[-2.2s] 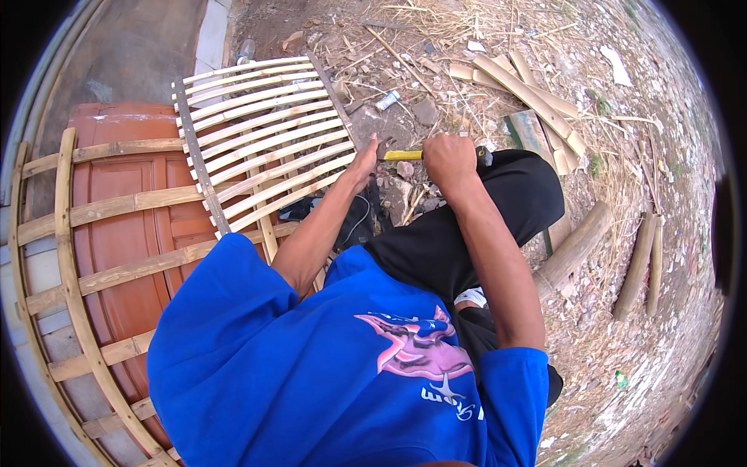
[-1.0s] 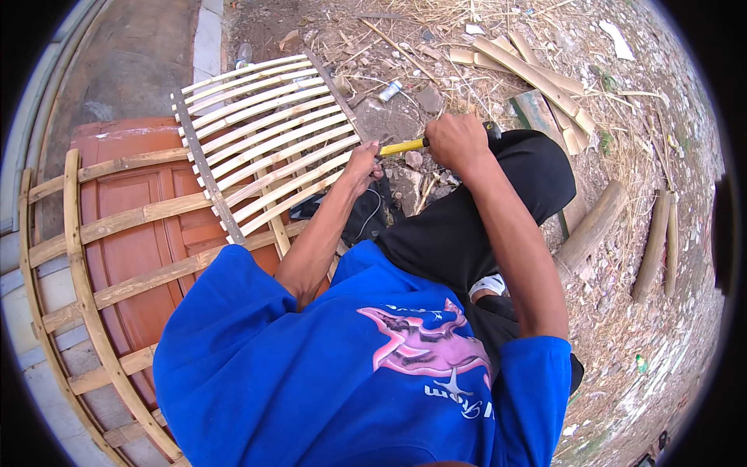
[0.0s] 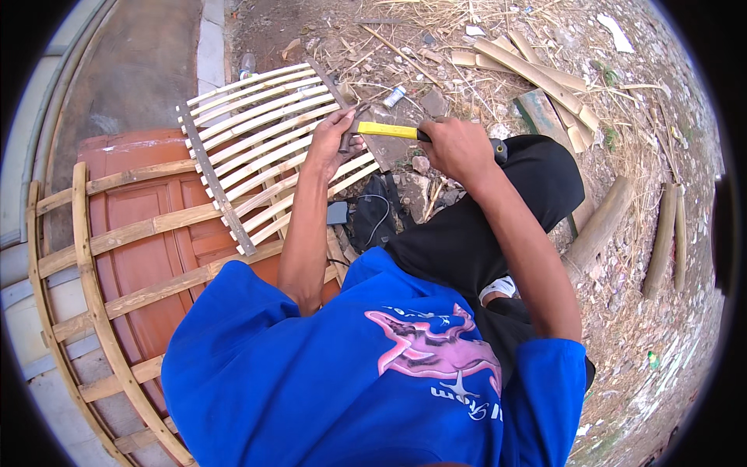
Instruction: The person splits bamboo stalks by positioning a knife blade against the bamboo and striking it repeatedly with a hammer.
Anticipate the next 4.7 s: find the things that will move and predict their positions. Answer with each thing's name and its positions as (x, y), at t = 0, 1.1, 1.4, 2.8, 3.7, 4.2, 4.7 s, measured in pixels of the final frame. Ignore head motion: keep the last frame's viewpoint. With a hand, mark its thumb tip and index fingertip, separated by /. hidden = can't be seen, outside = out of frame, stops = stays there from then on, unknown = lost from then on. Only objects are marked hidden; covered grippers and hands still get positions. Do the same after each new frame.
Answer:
claw hammer with yellow and black handle: (414, 133) (415, 130) (478, 99) (639, 194) (626, 221) (602, 245) (688, 283)
large knife with black wrapped handle: hidden hidden hidden (553, 261) (553, 261) (555, 271) (597, 281)
thick hollow bamboo stalk: (600, 228) (600, 228) (600, 228) (600, 228) (600, 228) (600, 228) (612, 263)
left hand: (350, 112)/(357, 111) (349, 77)/(381, 88) (381, 29)/(406, 42) (660, 112)/(654, 109) (609, 244)/(612, 236) (556, 264)/(562, 259) (601, 270)/(604, 262)
right hand: (428, 143)/(432, 140) (413, 141)/(426, 133) (484, 120)/(500, 106) (651, 189)/(643, 190) (638, 222)/(630, 219) (597, 253)/(597, 254) (675, 300)/(680, 293)

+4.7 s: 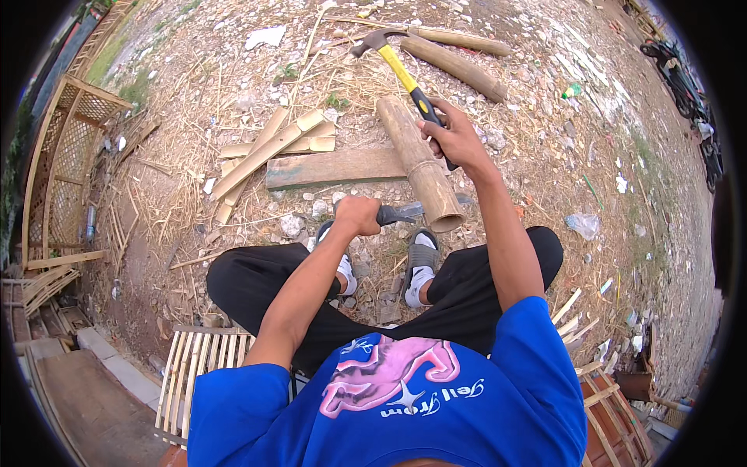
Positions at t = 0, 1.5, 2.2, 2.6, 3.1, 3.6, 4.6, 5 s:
claw hammer with yellow and black handle: (414, 91) (513, 76) (476, 86) (470, 88) (472, 92) (495, 104) (428, 115) (427, 123)
large knife with black wrapped handle: (406, 211) (339, 93) (343, 86) (338, 87) (343, 87) (327, 95) (341, 69) (334, 70)
thick hollow bamboo stalk: (418, 161) (389, 105) (388, 100) (387, 99) (390, 100) (378, 104) (370, 91) (370, 84)
left hand: (375, 225)/(372, 213) (306, 132)/(290, 112) (318, 118)/(298, 107) (311, 120)/(292, 107) (318, 119)/(301, 103) (307, 124)/(290, 112) (333, 85)/(316, 78) (330, 80)/(316, 77)
right hand: (428, 126)/(430, 106) (512, 100)/(512, 103) (477, 100)/(482, 104) (470, 97)/(475, 102) (470, 112)/(474, 114) (486, 105)/(490, 100) (425, 116)/(432, 123) (426, 116)/(432, 126)

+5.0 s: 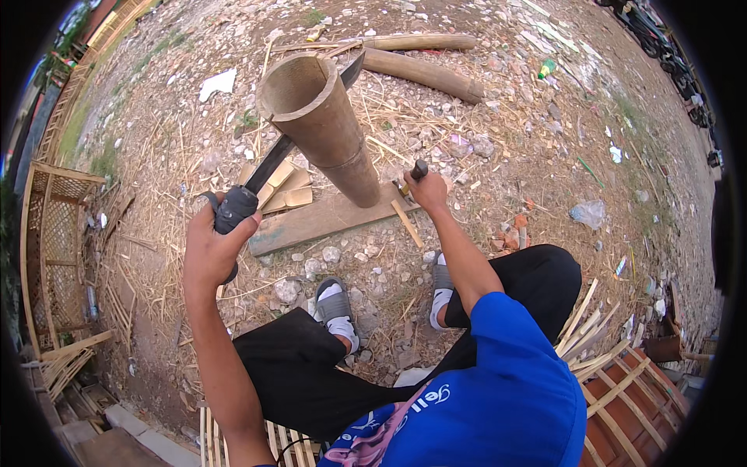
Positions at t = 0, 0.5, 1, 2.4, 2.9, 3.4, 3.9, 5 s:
claw hammer with yellow and black handle: (412, 179) (412, 183) (414, 173) (391, 257) (361, 200) (451, 161) (335, 211) (281, 194)
large knife with black wrapped handle: (268, 166) (247, 173) (248, 166) (187, 300) (204, 262) (197, 257) (200, 250) (210, 252)
thick hollow bamboo stalk: (330, 138) (295, 149) (293, 140) (234, 307) (266, 254) (261, 246) stops
left hand: (259, 214)/(242, 201) (235, 219)/(223, 209) (236, 216)/(224, 205) (194, 351)/(179, 326) (203, 322)/(184, 291) (194, 314)/(178, 283) (200, 311)/(183, 278) (209, 303)/(191, 268)
right hand: (409, 171)/(419, 179) (400, 186)/(406, 188) (395, 181)/(406, 177) (424, 270)/(436, 269) (395, 289)/(404, 243) (408, 309)/(415, 287) (389, 277)/(387, 262) (382, 262)/(383, 268)

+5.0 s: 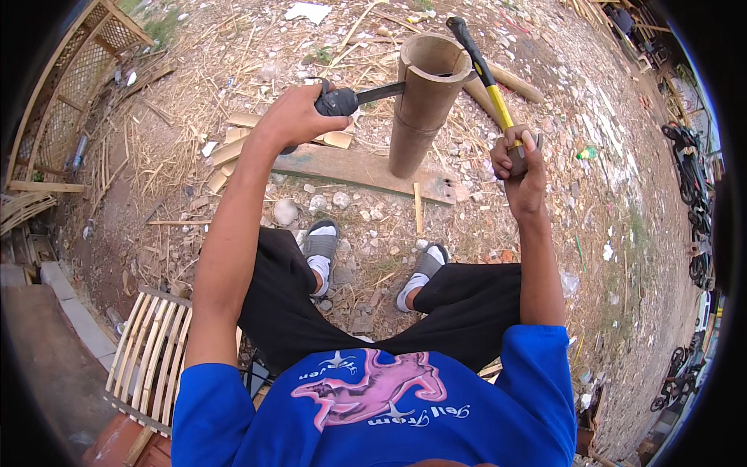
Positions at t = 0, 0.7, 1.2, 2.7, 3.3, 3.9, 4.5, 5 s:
claw hammer with yellow and black handle: (491, 88) (485, 106) (488, 96) (494, 101) (508, 133) (505, 127) (465, 92) (454, 105)
large knife with black wrapped handle: (376, 93) (383, 98) (379, 97) (395, 102) (402, 101) (402, 109) (396, 116) (385, 119)
thick hollow bamboo stalk: (421, 111) (423, 115) (419, 115) (435, 116) (446, 114) (437, 120) (417, 131) (399, 137)
left hand: (348, 123)/(333, 98) (352, 129)/(336, 103) (348, 130)/(331, 107) (362, 129)/(348, 100) (365, 131)/(352, 104) (367, 135)/(358, 106) (357, 150)/(345, 127) (350, 145)/(336, 124)
right hand: (520, 139)/(511, 147) (494, 141)/(501, 159) (499, 137)/(508, 156) (496, 135)/(497, 141) (520, 164)/(519, 166) (506, 162)/(503, 167) (471, 178)/(467, 177) (461, 179)/(458, 171)

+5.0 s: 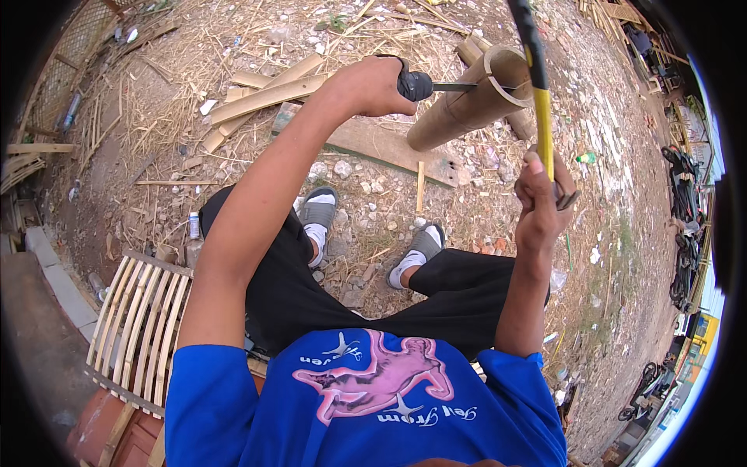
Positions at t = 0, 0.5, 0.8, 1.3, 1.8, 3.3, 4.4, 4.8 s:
claw hammer with yellow and black handle: (542, 90) (603, 68) (470, 143) (472, 136) (460, 144) (520, 188) (404, 193) (402, 204)
large knife with black wrapped handle: (449, 86) (446, 85) (445, 88) (452, 82) (448, 86) (510, 102) (453, 51) (458, 58)
thick hollow bamboo stalk: (461, 107) (461, 106) (477, 104) (486, 99) (481, 98) (546, 122) (463, 67) (466, 78)
left hand: (410, 105)/(393, 81) (409, 110)/(391, 87) (413, 108)/(397, 86) (417, 107)/(399, 85) (419, 115)/(402, 80) (498, 84)/(464, 80) (442, 60)/(410, 59) (445, 70)/(417, 62)
right hand: (540, 159)/(532, 151) (586, 155)/(574, 136) (464, 186)/(464, 184) (484, 189)/(469, 186) (468, 192)/(456, 190) (553, 234)/(522, 241) (391, 201)/(397, 192) (393, 207)/(395, 195)

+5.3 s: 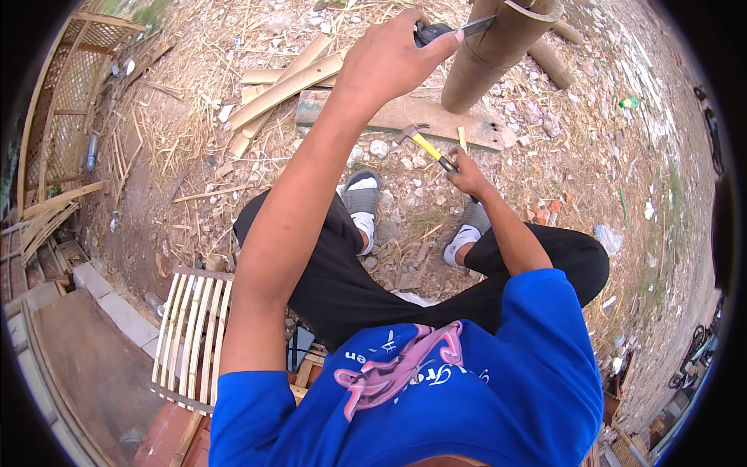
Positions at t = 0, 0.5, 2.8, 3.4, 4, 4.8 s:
claw hammer with yellow and black handle: (441, 159) (489, 211) (579, 198) (552, 192) (571, 184) (622, 163)
large knife with black wrapped handle: (473, 27) (479, 48) (496, 61) (487, 57) (492, 48) (489, 31)
thick hollow bamboo stalk: (489, 51) (503, 78) (543, 92) (534, 85) (540, 79) (531, 66)
left hand: (452, 43)/(418, 36) (462, 60)/(421, 56) (468, 93)/(435, 55) (467, 91)/(433, 49) (468, 84)/(433, 47) (471, 75)/(436, 36)
right hand: (445, 174)/(448, 161) (488, 216)/(480, 225) (553, 200)/(558, 219) (533, 202)/(538, 216) (546, 196)/(549, 202) (619, 169)/(615, 175)

